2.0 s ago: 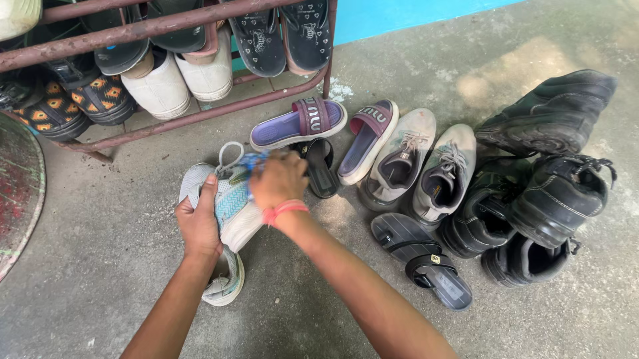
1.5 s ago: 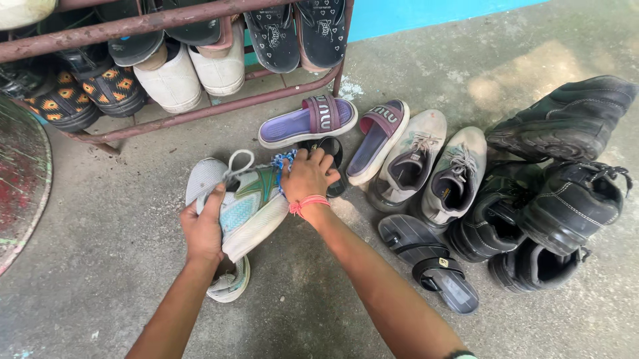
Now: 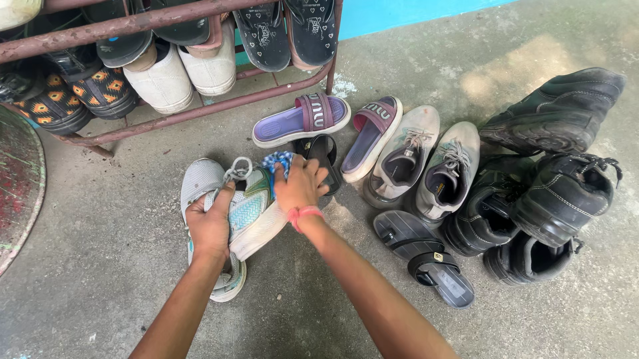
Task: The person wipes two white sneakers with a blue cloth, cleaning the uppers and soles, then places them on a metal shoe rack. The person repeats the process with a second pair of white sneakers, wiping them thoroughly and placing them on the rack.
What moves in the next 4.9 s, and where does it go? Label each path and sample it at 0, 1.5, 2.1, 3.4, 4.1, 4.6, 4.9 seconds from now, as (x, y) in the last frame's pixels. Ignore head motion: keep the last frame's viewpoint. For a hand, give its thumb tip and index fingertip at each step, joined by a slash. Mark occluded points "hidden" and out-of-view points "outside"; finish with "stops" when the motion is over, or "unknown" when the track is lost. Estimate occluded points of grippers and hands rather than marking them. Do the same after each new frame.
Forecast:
white sneaker with green and teal panels: (252, 210) (292, 221) (292, 226) (302, 225) (299, 230) (302, 221) (302, 221)
white sneaker with green and teal panels: (203, 204) (203, 204) (203, 204) (203, 204) (203, 204) (203, 204) (209, 225)
blue checkered cloth: (278, 165) (315, 188) (281, 171) (257, 224) (276, 169) (225, 183) (242, 204)
left hand: (229, 186)/(232, 189) (305, 263)/(290, 260) (314, 293)/(303, 253) (315, 292)/(307, 251) (315, 291)/(306, 258) (265, 267)/(276, 250) (235, 236)/(227, 253)
right hand: (277, 167)/(292, 162) (310, 175)/(314, 179) (295, 192)/(274, 169) (255, 211)/(263, 212) (281, 202)/(268, 172) (236, 189)/(228, 182) (250, 206)/(249, 198)

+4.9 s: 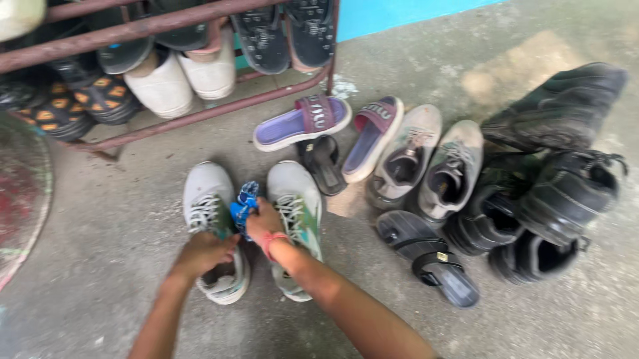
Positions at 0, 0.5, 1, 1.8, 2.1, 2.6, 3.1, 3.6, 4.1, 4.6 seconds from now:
white sneaker with green and teal panels: (213, 225) (216, 224) (258, 197) (239, 202) (243, 205) (239, 203) (245, 202) (251, 223) (246, 224) (252, 226)
blue checkered cloth: (245, 205) (250, 213) (243, 203) (212, 219) (217, 207) (212, 225) (225, 213) (238, 198) (255, 168) (229, 190)
left hand: (238, 238)/(229, 254) (246, 238)/(221, 242) (245, 224)/(248, 216) (183, 228)/(214, 223) (194, 225)/(214, 224) (192, 229)/(224, 232) (218, 231)/(229, 234) (240, 233)/(232, 243) (243, 234)/(240, 246) (247, 240)/(242, 245)
right hand: (253, 207)/(252, 200) (266, 221)/(261, 204) (266, 214)/(252, 198) (228, 249)/(214, 235) (222, 215)/(218, 193) (223, 251)/(215, 233) (232, 233)/(229, 222) (243, 199)/(237, 182) (259, 179)/(262, 153) (238, 197)/(233, 180)

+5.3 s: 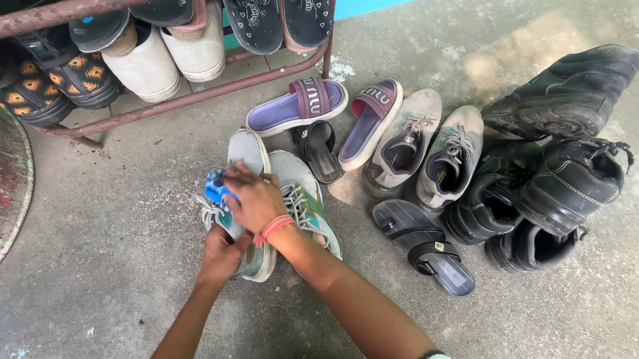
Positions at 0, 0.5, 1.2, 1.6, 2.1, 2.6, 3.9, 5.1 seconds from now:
white sneaker with green and teal panels: (246, 209) (246, 208) (227, 191) (232, 186) (227, 192) (226, 189) (216, 239) (216, 239)
blue checkered cloth: (218, 188) (225, 186) (196, 222) (213, 208) (193, 216) (198, 203) (225, 185) (233, 185)
left hand: (250, 235)/(249, 232) (249, 235)/(247, 222) (238, 254)/(239, 239) (235, 256)/(237, 237) (174, 202)/(204, 206) (195, 219)/(208, 221) (219, 232)/(219, 229) (206, 225)/(223, 225)
right hand: (231, 198)/(224, 181) (243, 203)/(230, 185) (224, 233)/(199, 234) (224, 230)/(214, 206) (205, 234)/(203, 201) (205, 238)/(191, 207) (239, 195)/(233, 163) (245, 187)/(237, 156)

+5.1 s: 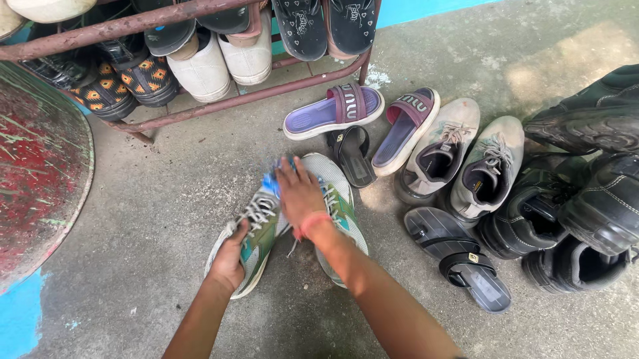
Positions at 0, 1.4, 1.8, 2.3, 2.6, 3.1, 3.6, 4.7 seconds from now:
white sneaker with green and teal panels: (254, 233) (235, 225) (227, 224) (224, 220) (223, 217) (220, 217) (218, 214) (255, 205)
blue checkered cloth: (273, 182) (279, 205) (227, 207) (245, 182) (236, 183) (237, 173) (286, 171) (264, 134)
left hand: (245, 219)/(260, 221) (213, 237)/(222, 232) (227, 243)/(226, 229) (223, 232)/(224, 224) (218, 228)/(221, 220) (216, 228)/(220, 221) (215, 223)/(213, 214) (253, 220)/(260, 186)
right hand: (284, 185)/(278, 156) (279, 224)/(282, 215) (234, 236)/(213, 219) (263, 223)/(245, 197) (255, 212)/(238, 199) (251, 202)/(242, 191) (284, 192)/(282, 180) (254, 173)/(257, 149)

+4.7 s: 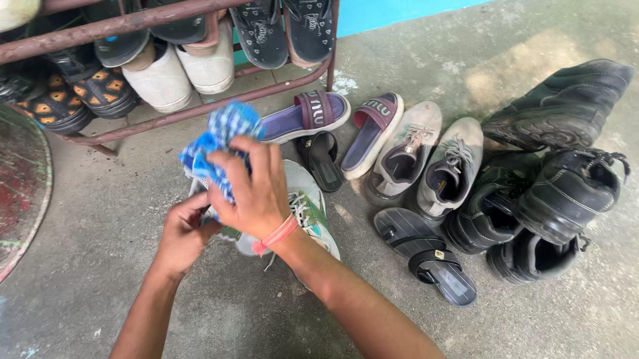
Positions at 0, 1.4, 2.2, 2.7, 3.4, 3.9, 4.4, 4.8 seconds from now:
white sneaker with green and teal panels: (222, 214) (214, 176) (213, 183) (258, 160) (250, 244) (237, 247) (240, 226) (234, 234)
blue checkered cloth: (224, 143) (231, 197) (223, 209) (221, 170) (237, 167) (218, 211) (249, 184) (234, 187)
left hand: (220, 230)/(227, 195) (179, 172)/(210, 171) (172, 180)/(206, 177) (196, 203)/(215, 201) (225, 199)/(233, 202) (215, 169)/(231, 197) stops
right hand: (215, 182)/(217, 158) (229, 229)/(227, 213) (223, 246)/(218, 226) (204, 208)/(209, 180) (235, 175)/(246, 150) (214, 203)/(235, 184) (239, 167)/(250, 161) (228, 179)/(244, 168)

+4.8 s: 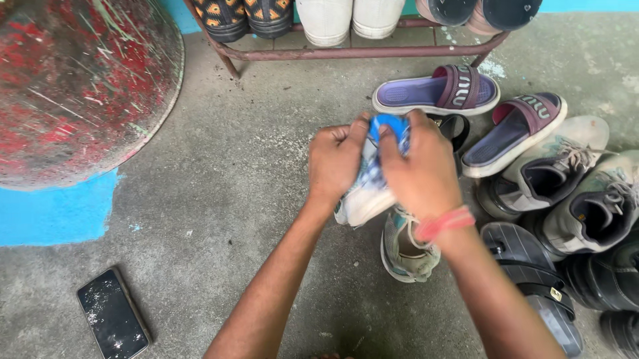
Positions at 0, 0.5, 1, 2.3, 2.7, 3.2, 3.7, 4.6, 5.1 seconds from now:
white sneaker with green and teal panels: (363, 191) (360, 199) (373, 189) (353, 183) (351, 184) (349, 185) (351, 188) (344, 173) (350, 197)
blue checkered cloth: (383, 143) (375, 157) (412, 154) (392, 163) (388, 176) (387, 174) (390, 184) (438, 156) (426, 154)
left hand: (364, 115)/(367, 151) (360, 119)/(367, 148) (360, 121)/(360, 160) (337, 119)/(341, 156) (334, 122)/(339, 157) (336, 123)/(336, 160) (342, 124)/(337, 159) (386, 231)/(350, 237) (376, 253)/(363, 237)
right hand: (384, 133)/(398, 126) (370, 150)/(385, 144) (391, 144)/(392, 137) (385, 151)/(378, 147) (374, 169)/(373, 155) (377, 157)/(368, 155) (375, 168)/(367, 161) (455, 129)/(439, 132) (432, 149)/(435, 143)

